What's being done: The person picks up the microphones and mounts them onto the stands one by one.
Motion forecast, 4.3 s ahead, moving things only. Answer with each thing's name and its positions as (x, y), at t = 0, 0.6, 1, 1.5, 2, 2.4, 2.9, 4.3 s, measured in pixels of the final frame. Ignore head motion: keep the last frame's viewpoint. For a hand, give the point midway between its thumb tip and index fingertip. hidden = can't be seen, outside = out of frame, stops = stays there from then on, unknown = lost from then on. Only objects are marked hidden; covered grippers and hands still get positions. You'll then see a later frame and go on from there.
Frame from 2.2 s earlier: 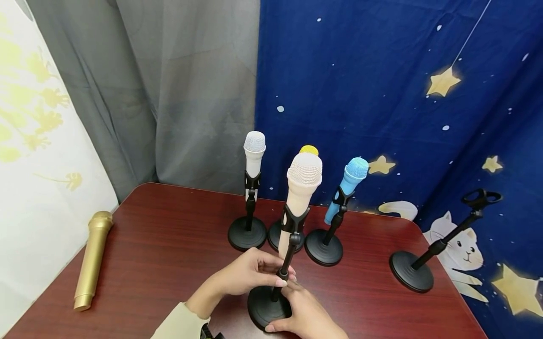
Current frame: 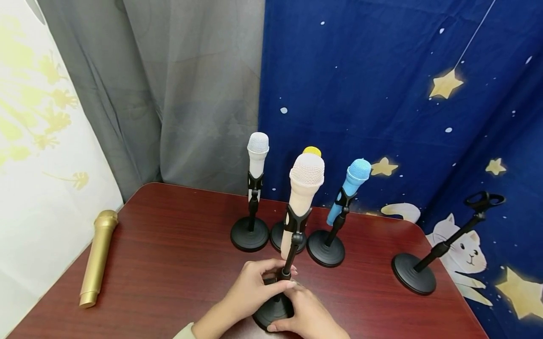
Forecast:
pale pink microphone: (300, 202) (301, 202) (300, 201) (301, 201) (300, 201) (296, 223) (285, 231) (279, 234)
left hand: (289, 276) (286, 275) (287, 277) (291, 245) (304, 239) (299, 258) (292, 265) (282, 276)

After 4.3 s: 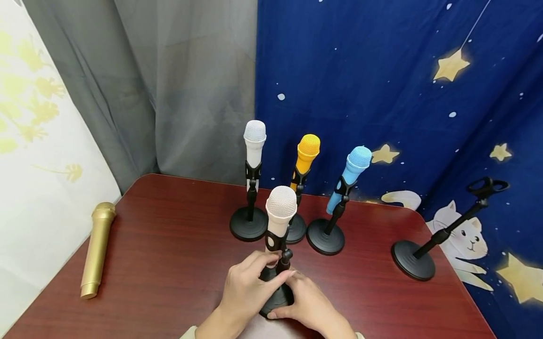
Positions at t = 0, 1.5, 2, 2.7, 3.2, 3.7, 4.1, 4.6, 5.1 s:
pale pink microphone: (277, 225) (289, 224) (288, 224) (289, 224) stops

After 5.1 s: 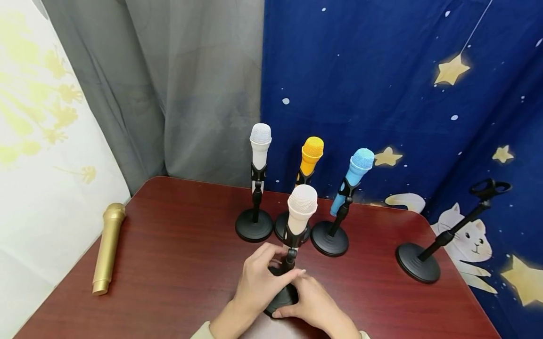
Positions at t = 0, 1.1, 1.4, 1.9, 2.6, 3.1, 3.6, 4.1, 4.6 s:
pale pink microphone: (297, 224) (297, 223) (297, 223) (297, 223) (319, 231) (362, 236) (395, 230) (406, 212) (406, 198)
black microphone stand: (286, 271) (287, 269) (286, 269) (284, 272) (305, 278) (342, 282) (370, 278) (382, 257) (384, 241)
left hand: (291, 266) (288, 266) (285, 268) (274, 287) (288, 304) (328, 308) (359, 303) (367, 281) (369, 262)
right hand: (270, 293) (271, 293) (268, 291) (271, 295) (290, 304) (328, 310) (359, 302) (369, 280) (370, 264)

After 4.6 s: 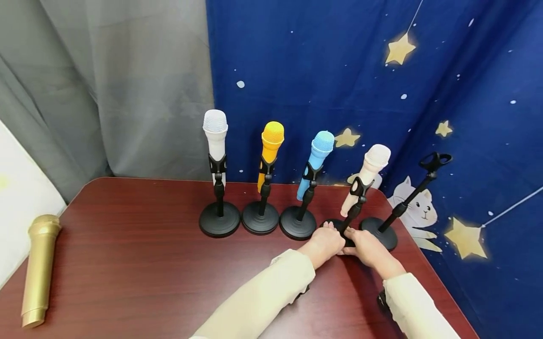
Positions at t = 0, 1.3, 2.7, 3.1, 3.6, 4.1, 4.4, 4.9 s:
gold microphone: (39, 269) (39, 269) (37, 269) (39, 269) (50, 262) (80, 264) (97, 263) (127, 258)
black microphone stand: (399, 210) (399, 210) (399, 210) (400, 212) (400, 213) (403, 221) (399, 229) (376, 238)
left hand: (336, 243) (259, 238) (41, 253) (35, 257) (47, 249) (81, 246) (105, 245) (137, 239)
right hand: (337, 244) (359, 217) (410, 210) (405, 208) (398, 211) (399, 219) (395, 227) (367, 236)

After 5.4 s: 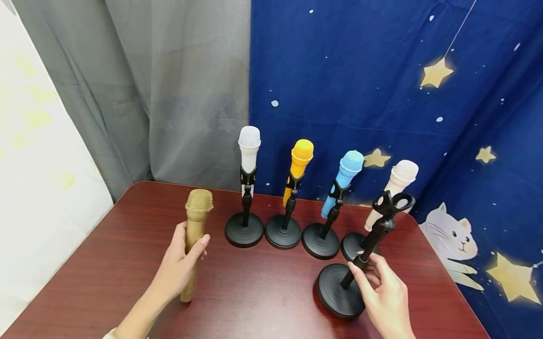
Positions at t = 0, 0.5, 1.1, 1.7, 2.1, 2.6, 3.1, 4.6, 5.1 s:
gold microphone: (193, 244) (225, 238) (237, 220) (256, 187) (280, 175) (296, 188) (295, 193) stops
black microphone stand: (360, 261) (316, 260) (282, 258) stops
left hand: (198, 231) (229, 233) (243, 218) (264, 182) (295, 177) (312, 188) (308, 189) (308, 194) (264, 227)
right hand: (350, 261) (305, 261) (270, 258) (268, 260) (267, 260) (268, 259) (268, 259) (265, 265) (263, 291)

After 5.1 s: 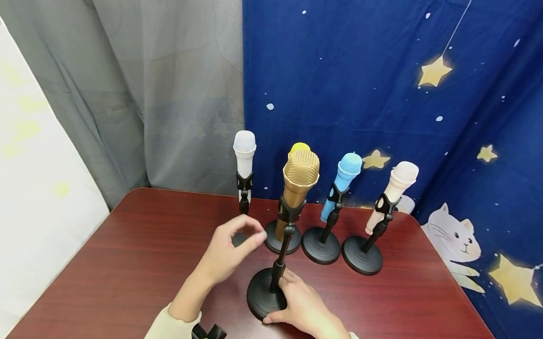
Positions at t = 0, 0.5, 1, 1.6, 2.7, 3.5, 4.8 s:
gold microphone: (294, 198) (293, 197) (294, 197) (293, 196) (293, 199) (291, 210) (285, 228)
left hand: (261, 235) (286, 266) (285, 272) (285, 273) (283, 265) stops

